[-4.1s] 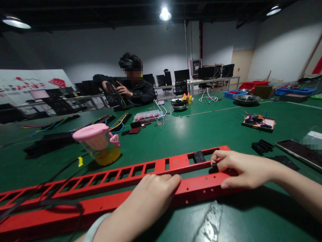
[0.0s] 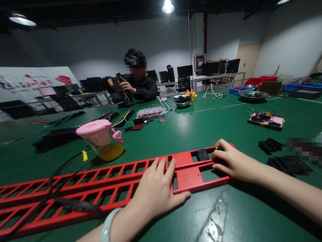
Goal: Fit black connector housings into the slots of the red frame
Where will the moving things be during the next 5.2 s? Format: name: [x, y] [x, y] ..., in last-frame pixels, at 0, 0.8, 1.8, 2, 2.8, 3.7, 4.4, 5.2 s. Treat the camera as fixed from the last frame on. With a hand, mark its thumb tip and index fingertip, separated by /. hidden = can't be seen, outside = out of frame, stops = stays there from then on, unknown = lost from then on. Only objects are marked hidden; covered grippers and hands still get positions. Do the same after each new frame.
long red slotted frame: [123, 194] [112, 195] [131, 191] stops
black connector housing: hidden [217, 160] [213, 155] [212, 155] [207, 158] [211, 155] stops
black connector housing: hidden hidden hidden hidden hidden hidden [248, 144] [236, 137]
right hand: [216, 167]/[213, 163] [216, 171]/[214, 162] [214, 161]/[206, 154] [215, 159]/[206, 151] [212, 165]/[202, 155] unknown

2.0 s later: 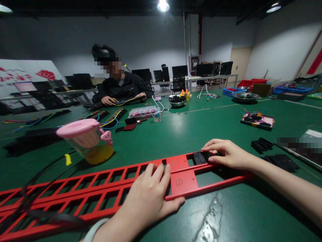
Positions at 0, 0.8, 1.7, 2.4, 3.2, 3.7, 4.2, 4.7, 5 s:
black connector housing: hidden hidden hidden [241, 144] [230, 138] [215, 154] [215, 149] [213, 154] [214, 154]
right hand: [210, 160]/[201, 152] [207, 166]/[197, 156] unknown

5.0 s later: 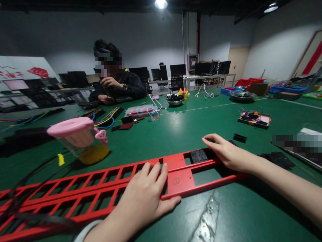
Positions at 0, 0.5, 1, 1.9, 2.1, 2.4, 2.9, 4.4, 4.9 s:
right hand: [215, 151]/[201, 140] [210, 159]/[205, 146] [208, 163]/[200, 147] [215, 149]/[211, 155] [217, 145]/[213, 152] [213, 150]/[215, 158] [241, 135]/[234, 134] [220, 157]/[213, 144] [219, 159]/[210, 148]

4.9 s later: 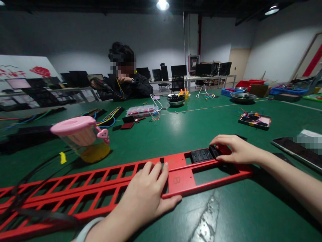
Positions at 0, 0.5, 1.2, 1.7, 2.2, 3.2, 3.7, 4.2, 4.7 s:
right hand: [219, 159]/[211, 148] [219, 159]/[210, 149] [218, 159]/[210, 148] [217, 159]/[210, 149] [217, 159]/[210, 149] [217, 143]/[218, 147] [218, 143]/[219, 145] [213, 149]/[213, 151] [212, 150]/[212, 153]

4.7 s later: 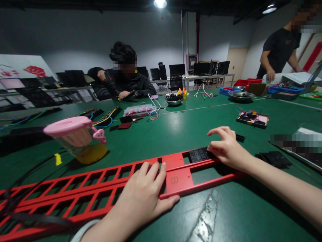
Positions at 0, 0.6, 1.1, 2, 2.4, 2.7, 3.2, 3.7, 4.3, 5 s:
black connector housing: [240, 138] [240, 138] [240, 138] [240, 138] [240, 138] [239, 138] [238, 137] [236, 138] [209, 147] [198, 160]
right hand: [210, 149]/[211, 152] [205, 158]/[197, 150] [205, 160]/[197, 150] [216, 158]/[207, 149] [214, 158]/[206, 149] [230, 135]/[225, 128] [238, 141]/[228, 133] [235, 140]/[229, 138] [212, 153]/[204, 141] [207, 171]/[194, 153]

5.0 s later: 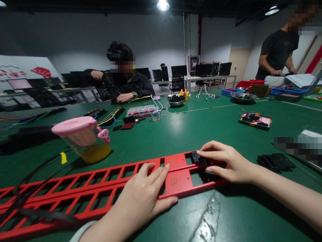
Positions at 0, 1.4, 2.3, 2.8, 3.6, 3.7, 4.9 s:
black connector housing: [201, 160] [203, 174] [207, 174] [209, 175] [206, 176] stops
right hand: [209, 171]/[196, 154] [207, 186]/[197, 170] [211, 182]/[200, 169] [211, 183]/[201, 170] [220, 222]/[202, 171] [225, 213]/[206, 166] [234, 151]/[231, 145]

